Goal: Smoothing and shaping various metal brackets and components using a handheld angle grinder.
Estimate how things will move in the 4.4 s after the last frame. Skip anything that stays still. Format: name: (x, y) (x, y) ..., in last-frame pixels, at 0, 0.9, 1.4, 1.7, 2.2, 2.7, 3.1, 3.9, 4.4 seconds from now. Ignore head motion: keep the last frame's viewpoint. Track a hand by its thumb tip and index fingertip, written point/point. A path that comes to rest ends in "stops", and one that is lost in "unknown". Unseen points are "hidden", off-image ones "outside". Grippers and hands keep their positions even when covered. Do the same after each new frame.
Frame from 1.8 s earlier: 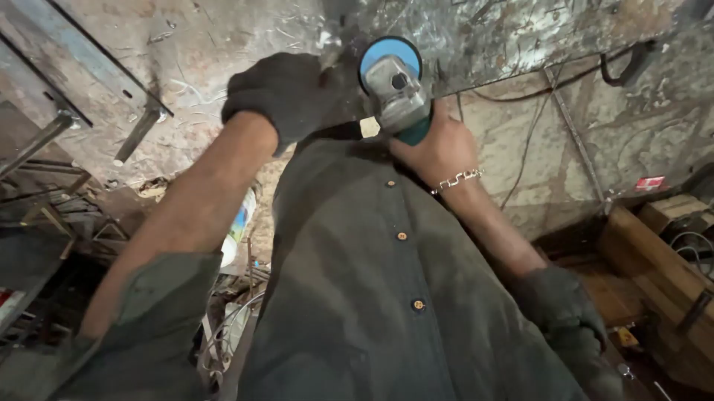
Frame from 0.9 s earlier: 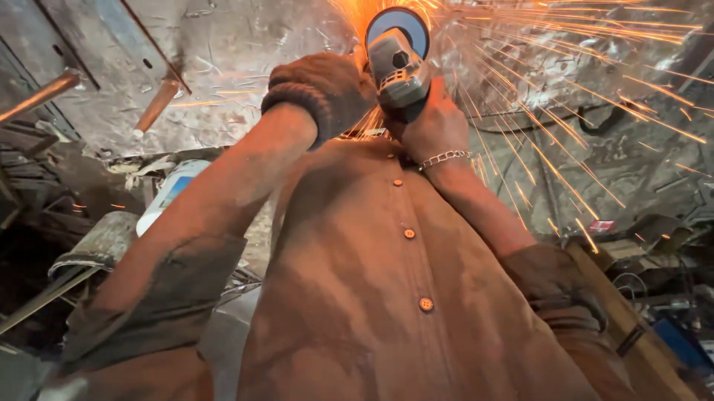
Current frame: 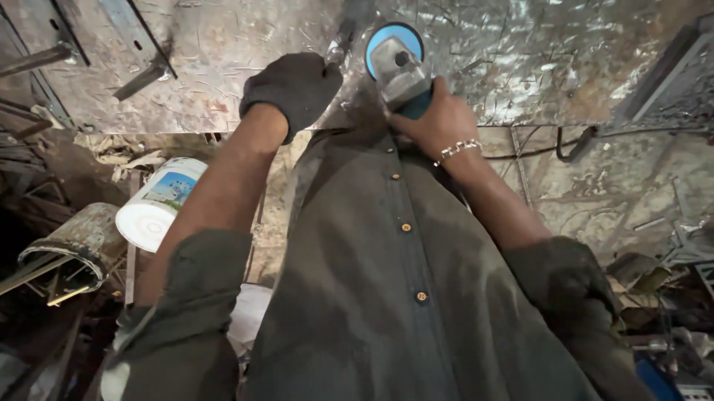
angle grinder with blue disc: (400, 76) (391, 88) (459, 115) (477, 127) (504, 119) (508, 119) (474, 101) (458, 81) (456, 77)
flat steel bracket with two pins: (349, 25) outside outside (295, 11) (186, 163) (228, 72) (249, 72) (318, 60) (319, 63)
left hand: (334, 66)/(319, 82) (350, 63)/(334, 77) (307, 19)/(320, 41) (127, 7)/(188, 71) outside/(324, 29) outside (336, 18)/outside outside (259, 1)/(196, 2)
right hand: (389, 119)/(439, 88) (386, 131)/(428, 93) (428, 148)/(475, 129) (442, 155)/(466, 143) (465, 153)/(489, 138) (472, 149)/(494, 131) (445, 135)/(474, 122) (430, 117)/(475, 104) (428, 112)/(474, 101)

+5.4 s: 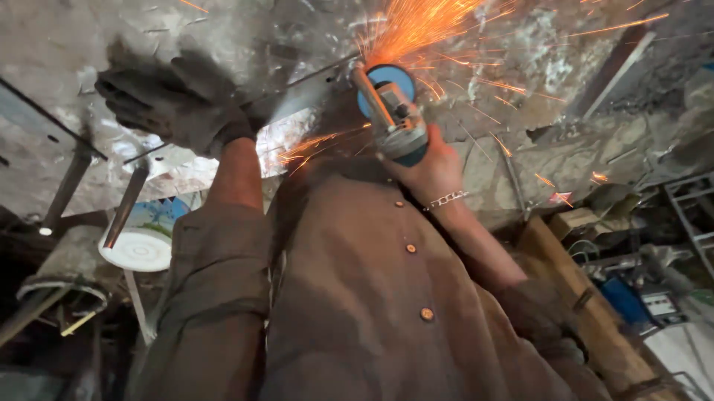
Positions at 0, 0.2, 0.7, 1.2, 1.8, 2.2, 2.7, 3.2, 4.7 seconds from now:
angle grinder with blue disc: (396, 120) (380, 131) (392, 119) (393, 118) (400, 109) (398, 103) (400, 100) (394, 95) (392, 107)
flat steel bracket with two pins: (259, 111) (260, 106) (209, 120) (213, 117) (227, 118) (226, 117) stops
left hand: (202, 72)/(183, 102) (197, 61)/(159, 81) (196, 74)/(142, 68) (204, 79)/(145, 70) (177, 70)/(128, 108) (206, 65)/(216, 104) (178, 72)/(127, 115) (183, 75)/(131, 104) (169, 76)/(128, 107)
right hand: (380, 159)/(416, 134) (375, 173)/(412, 141) (376, 159)/(417, 135) (382, 159)/(420, 127) (390, 154)/(422, 127) (395, 149)/(420, 119) (393, 143)/(426, 108) (390, 141)/(421, 98) (384, 152)/(421, 127)

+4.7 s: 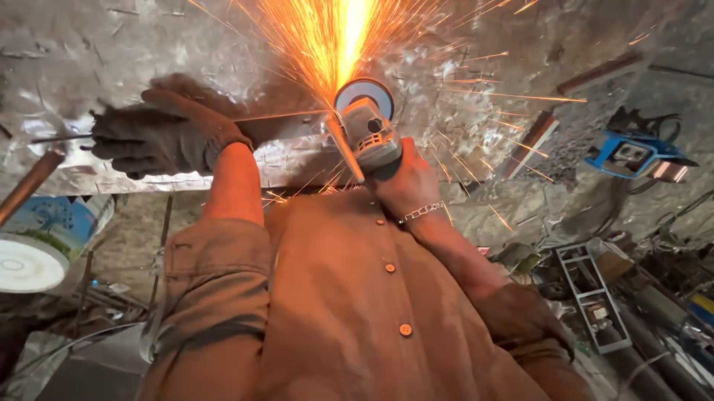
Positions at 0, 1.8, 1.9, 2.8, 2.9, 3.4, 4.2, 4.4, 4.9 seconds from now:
angle grinder with blue disc: (370, 131) (480, 161) (489, 163) (389, 82) (353, 70) (295, 61) (286, 102) (291, 72) (281, 107)
flat steel bracket with two pins: (201, 136) outside outside (306, 115) (309, 112) (283, 106) (222, 33) (224, 46) (308, 84)
left hand: (150, 92)/(102, 120) outside outside outside/(185, 22) (209, 1)/(192, 30) (237, 26)/(220, 51) (212, 41)/(199, 77) (197, 56)/(197, 91) (213, 57)/(216, 82)
right hand: (363, 173)/(398, 151) (449, 176)/(464, 163) (454, 176)/(468, 163) (371, 129)/(416, 92) (344, 122)/(384, 80) (290, 111)/(330, 76) (297, 150)/(321, 101) (292, 128)/(330, 87) (288, 151)/(323, 100)

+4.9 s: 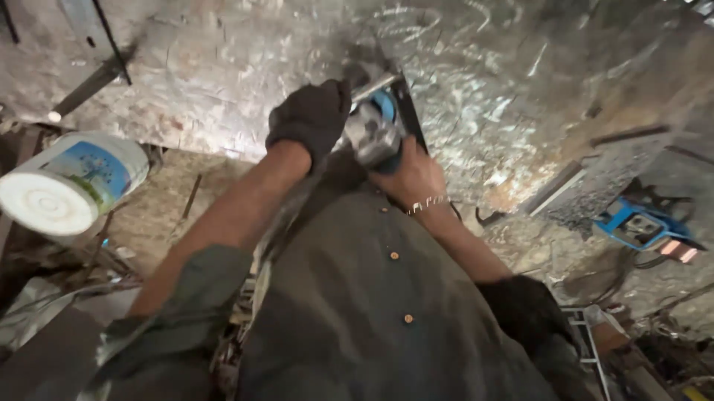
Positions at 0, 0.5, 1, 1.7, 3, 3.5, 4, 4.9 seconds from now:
angle grinder with blue disc: (375, 131) (435, 118) (432, 99) (425, 95) (439, 126) (571, 215) (525, 231) (451, 185)
flat steel bracket with two pins: (411, 120) (412, 162) (419, 180) (429, 191) (419, 161) (382, 137) (346, 125) (275, 100)
left hand: (349, 82)/(337, 99) (384, 82)/(366, 91) (397, 92)/(390, 89) (388, 100)/(375, 105) (377, 74)/(363, 86) outside outside (381, 49)/(374, 14)
right hand: (369, 168)/(410, 135) (413, 155)/(459, 139) (405, 134)/(451, 124) (400, 128)/(454, 114) (432, 172)/(473, 139) (522, 227)/(571, 224) (489, 240)/(518, 234) (422, 200)/(450, 201)

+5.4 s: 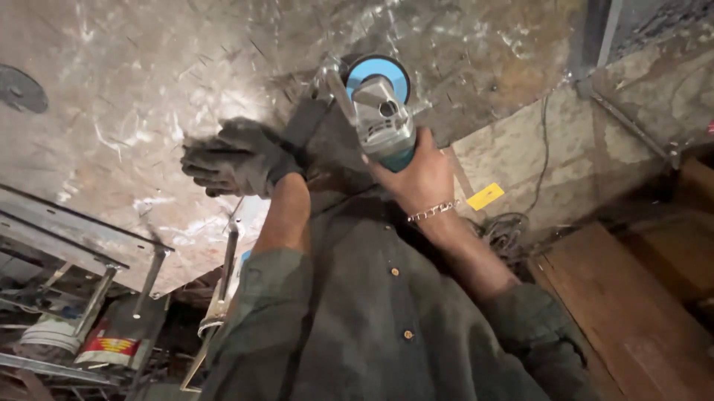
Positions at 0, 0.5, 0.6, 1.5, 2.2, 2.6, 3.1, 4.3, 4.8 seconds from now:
angle grinder with blue disc: (384, 119) (378, 109) (381, 105) (385, 116) (359, 119) (369, 118) (376, 109) (375, 82) (364, 110)
flat steel bracket with two pins: (284, 145) (286, 149) (291, 143) (295, 141) (288, 133) (286, 137) (287, 142) (289, 150) (270, 159)
left hand: (218, 127)/(181, 154) (227, 126)/(184, 156) (227, 125)/(185, 150) (227, 134)/(191, 149) (224, 132)/(192, 142) (225, 133)/(194, 142) (223, 132)/(190, 154) (225, 136)/(188, 159) (213, 158)/(183, 167)
right hand: (367, 161)/(412, 140) (361, 150)/(400, 132) (362, 145)/(401, 130) (368, 158)/(411, 130) (354, 162)/(394, 121) (358, 166)/(396, 134) (363, 152)/(411, 124) (358, 127)/(397, 102) (368, 153)/(391, 109)

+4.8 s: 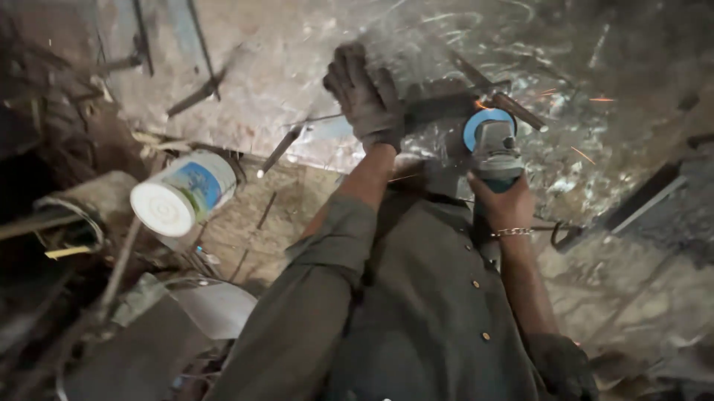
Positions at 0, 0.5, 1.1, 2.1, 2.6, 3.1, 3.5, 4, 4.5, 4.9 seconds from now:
angle grinder with blue disc: (495, 150) (534, 154) (607, 180) (534, 120) (504, 138) (501, 130) (464, 152) (490, 152) (489, 126) (473, 144)
flat steel bracket with two pins: (407, 114) (369, 89) (413, 69) (431, 117) (603, 76) (556, 67) (518, 59) (518, 106) (510, 76) (520, 54)
left hand: (380, 69)/(351, 51) (249, 106)/(234, 97) (411, 52)/(426, 14) (473, 146)/(482, 70) (620, 107)/(677, 48) unknown
right hand: (471, 179)/(508, 168) (508, 184)/(538, 172) (558, 205)/(573, 182) (498, 169)/(519, 152) (474, 141)/(513, 132) (466, 159)/(511, 156) (444, 188)/(492, 175) (470, 147)/(500, 136) (456, 160)/(501, 156) (452, 184)/(499, 169)

